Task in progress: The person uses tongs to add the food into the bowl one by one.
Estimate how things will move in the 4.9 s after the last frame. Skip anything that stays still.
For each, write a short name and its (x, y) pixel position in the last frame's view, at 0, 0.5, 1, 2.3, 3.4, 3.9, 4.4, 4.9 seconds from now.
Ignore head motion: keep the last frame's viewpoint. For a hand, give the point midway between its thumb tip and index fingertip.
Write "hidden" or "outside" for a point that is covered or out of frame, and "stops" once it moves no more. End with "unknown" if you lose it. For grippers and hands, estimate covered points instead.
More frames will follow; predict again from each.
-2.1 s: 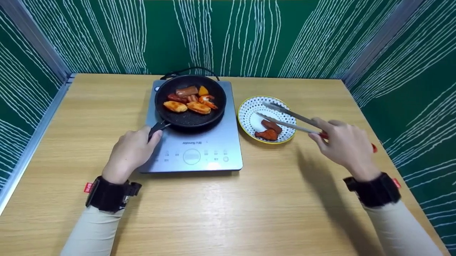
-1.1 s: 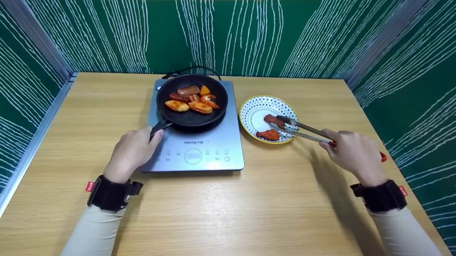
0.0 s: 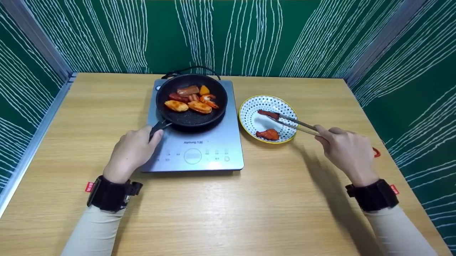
metal tongs with red handles: (318, 131) (278, 118) (238, 119) (238, 115) (246, 113) (302, 123) (325, 137) (323, 138)
brown meat slice: (269, 114) (223, 103) (185, 112) (177, 116) stops
right hand: (325, 131) (289, 117) (246, 118) (247, 117) (254, 115) (307, 122) (328, 139) (327, 139)

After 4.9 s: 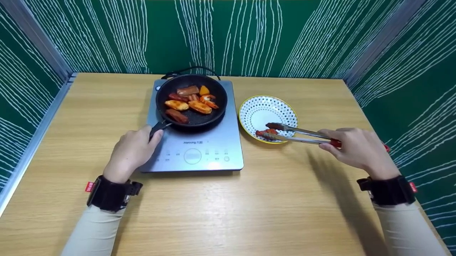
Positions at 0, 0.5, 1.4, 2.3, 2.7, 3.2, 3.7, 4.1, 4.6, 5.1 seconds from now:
metal tongs with red handles: (322, 139) (322, 136) (321, 135) (261, 111) (250, 112) (246, 112) (263, 107) (290, 112) (296, 117) (297, 123)
reddish chicken drumstick: (268, 133) (269, 127) (267, 122) (204, 105) (196, 109) (194, 111) (195, 116) stops
right hand: (326, 140) (327, 139) (326, 136) (268, 114) (254, 115) (251, 114) (268, 108) (298, 110) (304, 116) (304, 121)

